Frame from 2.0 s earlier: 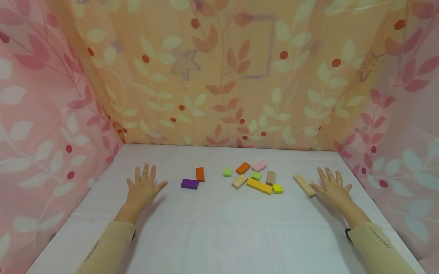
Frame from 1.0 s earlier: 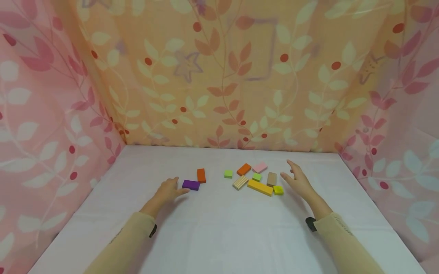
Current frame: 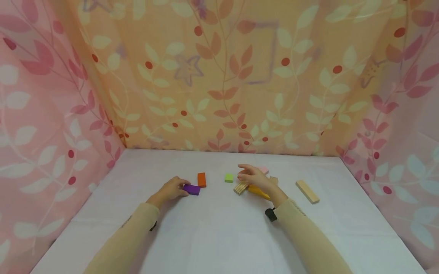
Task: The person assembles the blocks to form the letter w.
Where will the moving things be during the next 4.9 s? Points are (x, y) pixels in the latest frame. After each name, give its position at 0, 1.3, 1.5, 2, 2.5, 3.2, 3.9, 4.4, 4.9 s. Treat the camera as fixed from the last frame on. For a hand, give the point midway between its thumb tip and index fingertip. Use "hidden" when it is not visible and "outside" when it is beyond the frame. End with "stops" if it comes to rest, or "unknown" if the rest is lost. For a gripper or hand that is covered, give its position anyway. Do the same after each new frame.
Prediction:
long yellow block: (259, 192) (259, 192) (259, 192) (259, 192) (261, 192) (251, 192) (221, 203) (205, 214) (204, 215)
right hand: (238, 171) (237, 173) (245, 173) (257, 187) (261, 192) (250, 193) (219, 204) (206, 213) (206, 215)

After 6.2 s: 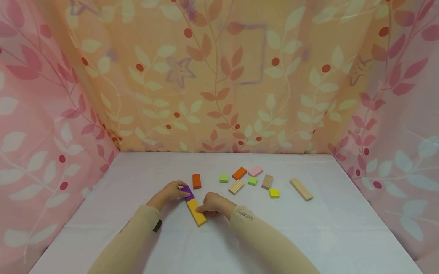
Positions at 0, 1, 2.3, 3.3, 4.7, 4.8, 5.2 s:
small green square block: (224, 179) hidden (223, 189) (214, 223) (211, 225) stops
right hand: (199, 212) (213, 191) (225, 192) (215, 228) (211, 224) (213, 222) (229, 201)

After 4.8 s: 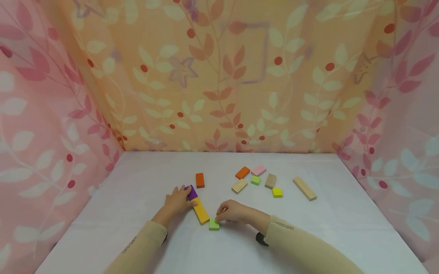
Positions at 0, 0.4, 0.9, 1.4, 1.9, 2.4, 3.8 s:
striped wooden block: (239, 186) (239, 186) (239, 185) (239, 185) (239, 185) (239, 187) (226, 209)
right hand: (216, 221) (232, 200) (242, 184) (239, 186) (239, 186) (241, 185) (227, 208)

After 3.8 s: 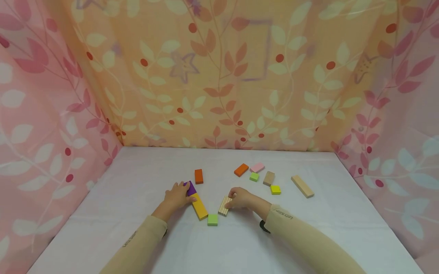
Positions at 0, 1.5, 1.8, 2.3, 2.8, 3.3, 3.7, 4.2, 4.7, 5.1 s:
orange block: (199, 177) (199, 177) (199, 177) (198, 176) (205, 176) (215, 178) (227, 188) (229, 190) stops
right hand: (226, 205) (224, 193) (211, 176) (197, 175) (204, 177) (215, 178) (226, 185) (228, 190) stops

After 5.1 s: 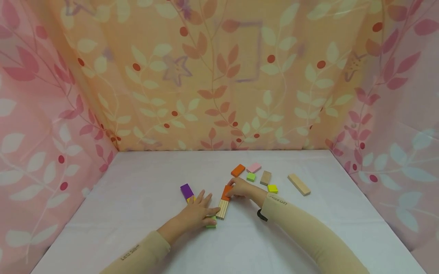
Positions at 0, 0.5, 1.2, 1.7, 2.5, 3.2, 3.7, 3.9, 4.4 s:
small green square block: (251, 177) (251, 177) (251, 177) (251, 177) (239, 181) (237, 182) stops
left hand: (217, 218) (224, 206) (228, 204) stops
right hand: (225, 194) (236, 190) (253, 184) (253, 180) (239, 179) (236, 184) (235, 185) (235, 184) (240, 170)

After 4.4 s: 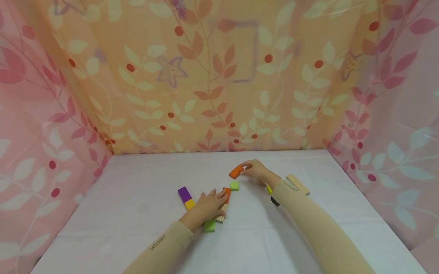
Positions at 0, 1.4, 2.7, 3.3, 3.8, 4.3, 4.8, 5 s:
orange block: (236, 172) (242, 171) (251, 202) (246, 196) stops
right hand: (239, 171) (244, 173) (252, 201) (248, 196) (248, 195) (256, 193) (266, 177) (267, 177)

